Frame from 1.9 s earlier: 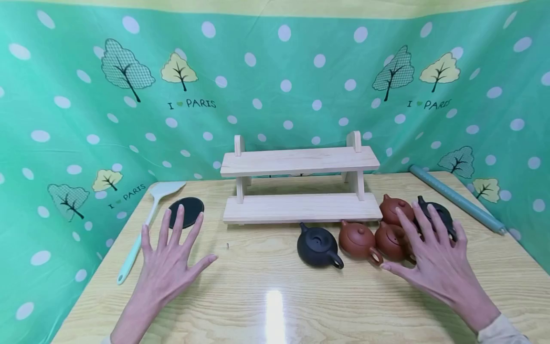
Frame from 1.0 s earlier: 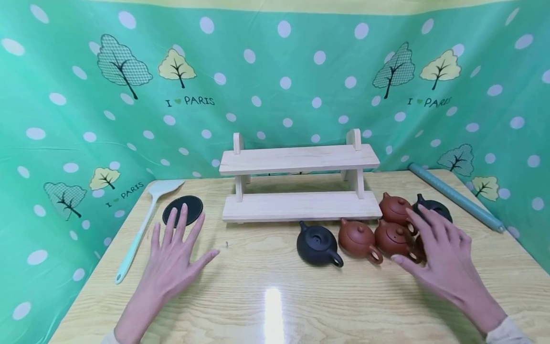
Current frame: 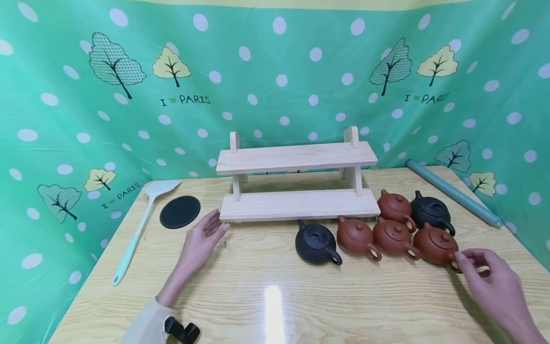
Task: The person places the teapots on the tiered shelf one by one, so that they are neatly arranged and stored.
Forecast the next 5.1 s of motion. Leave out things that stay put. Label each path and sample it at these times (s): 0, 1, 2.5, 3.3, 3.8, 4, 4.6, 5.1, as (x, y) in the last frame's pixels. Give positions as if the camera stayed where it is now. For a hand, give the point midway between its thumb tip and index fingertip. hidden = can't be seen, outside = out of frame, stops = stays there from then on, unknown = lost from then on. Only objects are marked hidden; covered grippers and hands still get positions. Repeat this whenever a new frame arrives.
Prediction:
reddish-brown clay teapot: (436, 246) (436, 245) (436, 237) (422, 224) (410, 217) (404, 215) (388, 208) (376, 202)
right hand: (464, 256) (459, 267) (463, 258) (450, 243) (437, 236) (430, 232) (411, 224) (399, 216)

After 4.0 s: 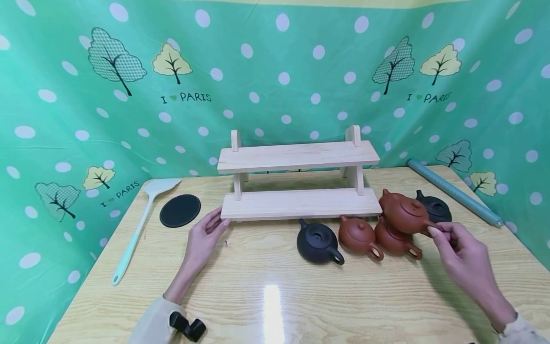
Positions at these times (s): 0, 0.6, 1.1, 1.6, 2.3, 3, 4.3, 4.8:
reddish-brown clay teapot: (407, 215) (391, 207) (379, 201) (370, 197) (356, 191) (345, 185) (324, 172) (313, 168)
right hand: (433, 232) (414, 223) (402, 216) (392, 211) (378, 203) (365, 197) (343, 182) (332, 178)

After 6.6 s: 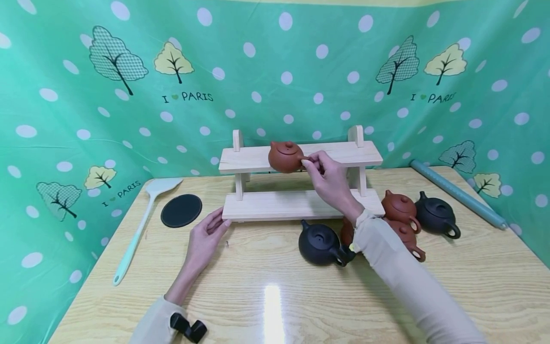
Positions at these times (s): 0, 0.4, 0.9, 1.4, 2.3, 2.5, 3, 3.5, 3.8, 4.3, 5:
reddish-brown clay teapot: (286, 157) (281, 154) (277, 152) stops
right hand: (302, 164) (296, 161) (290, 157) (287, 156) (296, 156) (300, 157) (316, 166) (334, 177) (348, 185) (369, 194) (399, 211)

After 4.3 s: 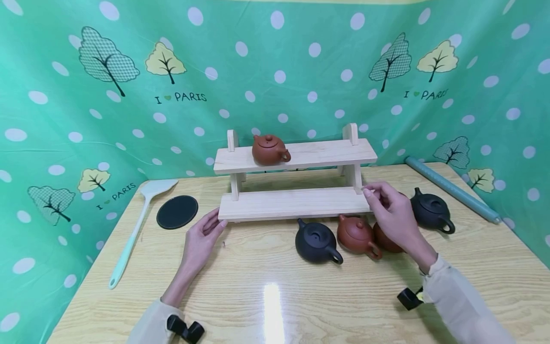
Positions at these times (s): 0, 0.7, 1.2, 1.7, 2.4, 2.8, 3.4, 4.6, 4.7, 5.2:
right hand: (364, 192) (394, 208) (408, 221) (417, 231) (422, 241) (420, 246) (413, 249) stops

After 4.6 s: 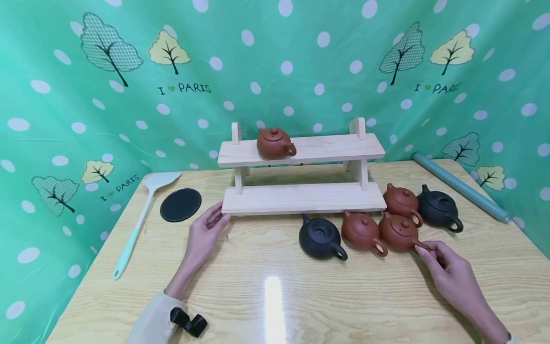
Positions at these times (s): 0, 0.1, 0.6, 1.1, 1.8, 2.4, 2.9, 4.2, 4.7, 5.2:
reddish-brown clay teapot: (399, 232) (399, 232) (399, 233) (401, 231) (400, 223) (394, 214) (386, 205) (366, 185) (361, 177) (355, 170)
right hand: (419, 249) (419, 249) (422, 248) (426, 247) (425, 240) (418, 230) (409, 220) (388, 196) (382, 188) (378, 180)

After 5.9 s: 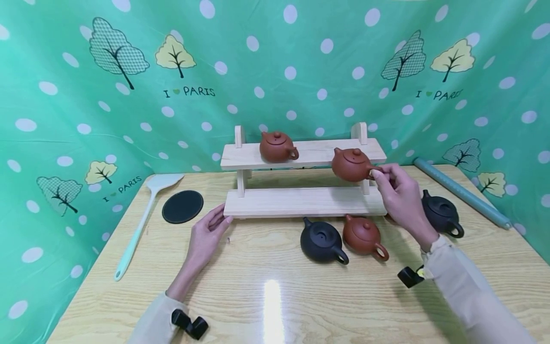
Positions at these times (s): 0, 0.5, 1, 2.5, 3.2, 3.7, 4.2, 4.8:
reddish-brown clay teapot: (352, 164) (346, 158) (340, 154) (321, 147) (316, 145) stops
right hand: (373, 174) (367, 167) (361, 163) (336, 153) (331, 150) (329, 149) (331, 149) (346, 157)

